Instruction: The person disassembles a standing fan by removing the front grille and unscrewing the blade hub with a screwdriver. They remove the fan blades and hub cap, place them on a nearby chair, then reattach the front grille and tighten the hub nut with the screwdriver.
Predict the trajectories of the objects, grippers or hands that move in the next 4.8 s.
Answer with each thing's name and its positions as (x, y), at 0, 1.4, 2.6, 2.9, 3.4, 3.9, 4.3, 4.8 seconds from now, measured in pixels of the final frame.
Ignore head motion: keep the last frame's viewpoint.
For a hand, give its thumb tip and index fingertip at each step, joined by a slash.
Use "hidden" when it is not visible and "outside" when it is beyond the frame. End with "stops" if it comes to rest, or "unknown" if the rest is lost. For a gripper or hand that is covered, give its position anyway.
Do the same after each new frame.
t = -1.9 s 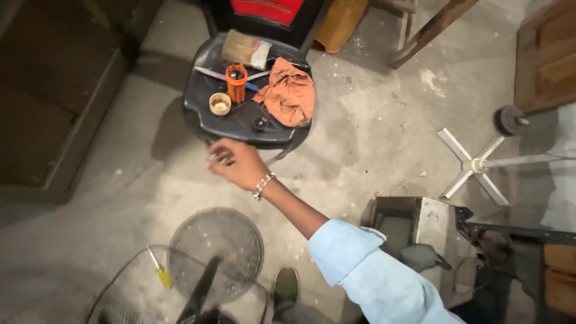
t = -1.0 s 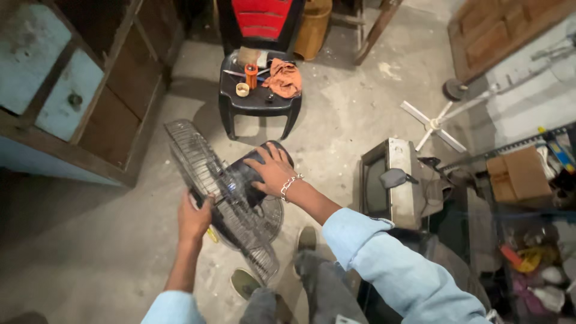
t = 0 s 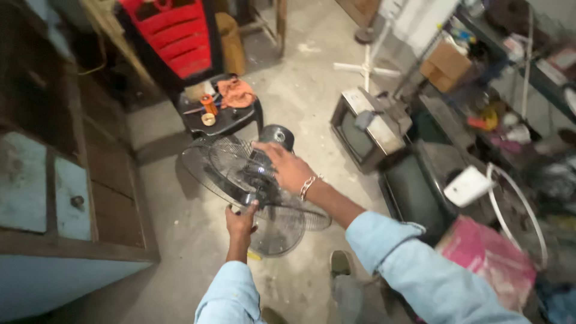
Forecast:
black three-blade fan propeller: (247, 200) (262, 203) (250, 194) (250, 195) (249, 201) stops
left hand: (258, 201)/(232, 202) (254, 197)/(261, 205) (265, 204)/(243, 193) (265, 204)/(242, 194) (265, 228)/(247, 212) (237, 203)/(252, 206) (244, 197)/(257, 201) (240, 214)/(235, 209)
right hand: (268, 173)/(255, 144) (289, 167)/(264, 140) (273, 175)/(262, 143) (272, 168)/(268, 143) (296, 145)/(278, 149) (299, 143)/(280, 149) (301, 142)/(282, 149) (306, 139)/(286, 148)

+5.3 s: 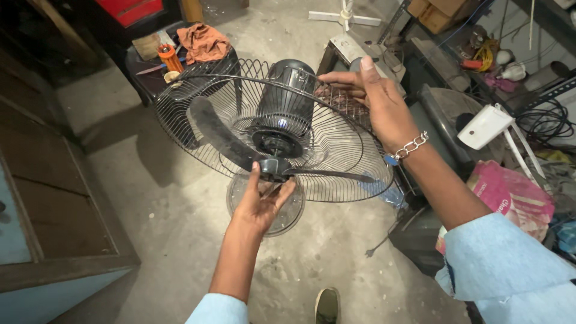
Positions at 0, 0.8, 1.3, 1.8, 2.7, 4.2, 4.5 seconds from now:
black standing fan with wire rear grille: (280, 128) (281, 127) (281, 126) (280, 127) (281, 126) (286, 140) (286, 140)
black three-blade fan propeller: (273, 169) (272, 167) (275, 167) (271, 170) (270, 177) (226, 81) (321, 12)
left hand: (254, 161)/(274, 171) (245, 176)/(277, 184) (258, 161)/(268, 171) (269, 169)/(262, 174) (262, 174)/(265, 179) (235, 81)/(183, 80) (285, 40)/(246, 49)
right hand: (371, 57)/(323, 82) (371, 59)/(325, 81) (373, 58)/(328, 81) (369, 62)/(325, 82) (368, 63)/(327, 81) (345, 142)/(335, 123) (466, 123)/(458, 139)

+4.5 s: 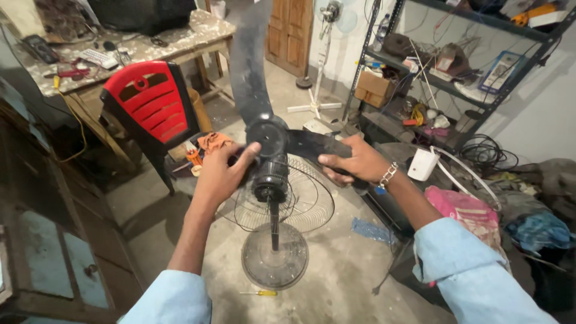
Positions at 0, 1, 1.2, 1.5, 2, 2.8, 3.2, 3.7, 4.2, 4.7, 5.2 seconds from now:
black three-blade fan propeller: (267, 137) (275, 124) (300, 120) (344, 114) (347, 100) (295, 105) (268, 100) (239, 103) (229, 119) (225, 129) (208, 147)
left hand: (257, 147)/(247, 150) (278, 127)/(277, 124) (306, 124)/(300, 122) (336, 133)/(347, 106) (343, 111)/(350, 86) (261, 121)/(255, 115) (254, 136)/(239, 123) (249, 145)/(228, 139) (225, 132)/(212, 132) (232, 162)/(225, 169) (240, 158)/(232, 165)
right hand: (323, 160)/(328, 166) (325, 180)/(326, 147) (330, 177)/(333, 147) (397, 122)/(379, 110) (364, 120)/(352, 104) (320, 122)/(311, 105) (293, 109)/(282, 100) (255, 114)/(253, 109) (250, 123)/(243, 116) (238, 121)/(225, 117) (214, 134)/(202, 138)

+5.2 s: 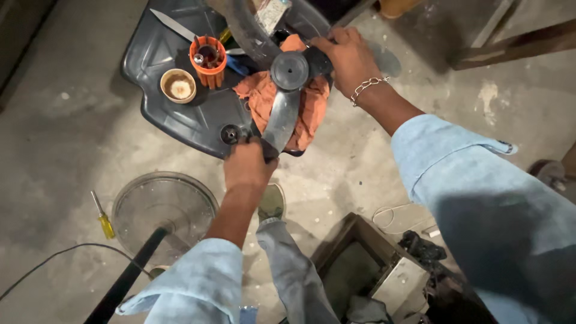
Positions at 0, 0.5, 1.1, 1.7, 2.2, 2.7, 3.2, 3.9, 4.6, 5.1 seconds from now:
black standing fan with wire rear grille: (121, 288) (121, 288) (121, 288) (121, 288) (121, 288) outside outside outside outside outside
black three-blade fan propeller: (290, 70) (285, 74) (286, 83) stops
left hand: (277, 161)/(257, 146) (278, 151)/(263, 140) (251, 83)/(230, 50) (208, 167)/(211, 163) outside unknown
right hand: (337, 68)/(313, 41) (315, 76)/(304, 45) (243, 117)/(236, 91) (237, 126)/(232, 114) outside unknown

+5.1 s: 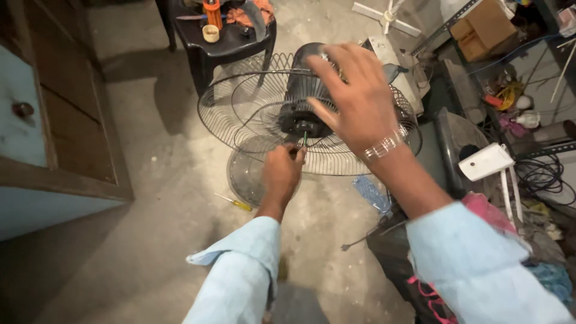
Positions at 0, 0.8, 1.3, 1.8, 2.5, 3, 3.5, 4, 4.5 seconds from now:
black standing fan with wire rear grille: (308, 112) (309, 84) (328, 63) (320, 73) (320, 73) (320, 73) (320, 73) (319, 66) (319, 63)
yellow-handled screwdriver: (237, 203) hidden hidden (236, 204) (237, 204) (255, 180) (316, 224) (327, 191) (320, 184)
left hand: (305, 150)/(300, 151) (302, 136)/(306, 124) (316, 119)/(313, 125) unknown
right hand: (315, 104)/(313, 59) (309, 135)/(317, 123) (251, 177)/(259, 163) (241, 212)/(240, 194) (242, 210)/(243, 204) (251, 186)/(256, 180) (314, 218)/(314, 209) (326, 180)/(332, 178) (318, 174)/(323, 173)

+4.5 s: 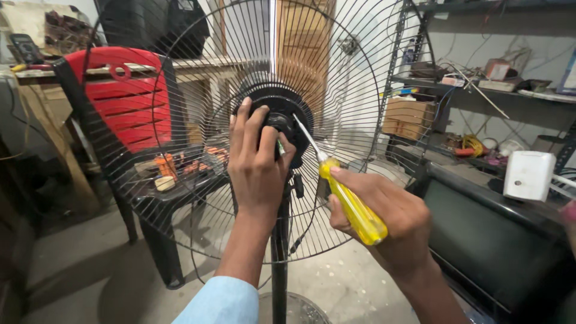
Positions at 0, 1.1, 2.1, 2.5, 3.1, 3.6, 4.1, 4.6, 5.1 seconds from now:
black standing fan with wire rear grille: (275, 123) (281, 124) (274, 124) (270, 123) (262, 126) (263, 123) (261, 122) (265, 120) (269, 120)
yellow-handled screwdriver: (344, 189) (333, 164) (322, 137) (297, 131) (295, 158) (323, 141) (307, 147) (307, 144) (308, 155)
right hand: (335, 196)/(338, 170) (322, 178)/(324, 150) (317, 168)/(304, 147) (307, 182)/(294, 150) (305, 192)/(297, 170) (305, 149)/(323, 139) (319, 171)/(317, 153) (314, 167)/(292, 148) (301, 173)/(337, 165)

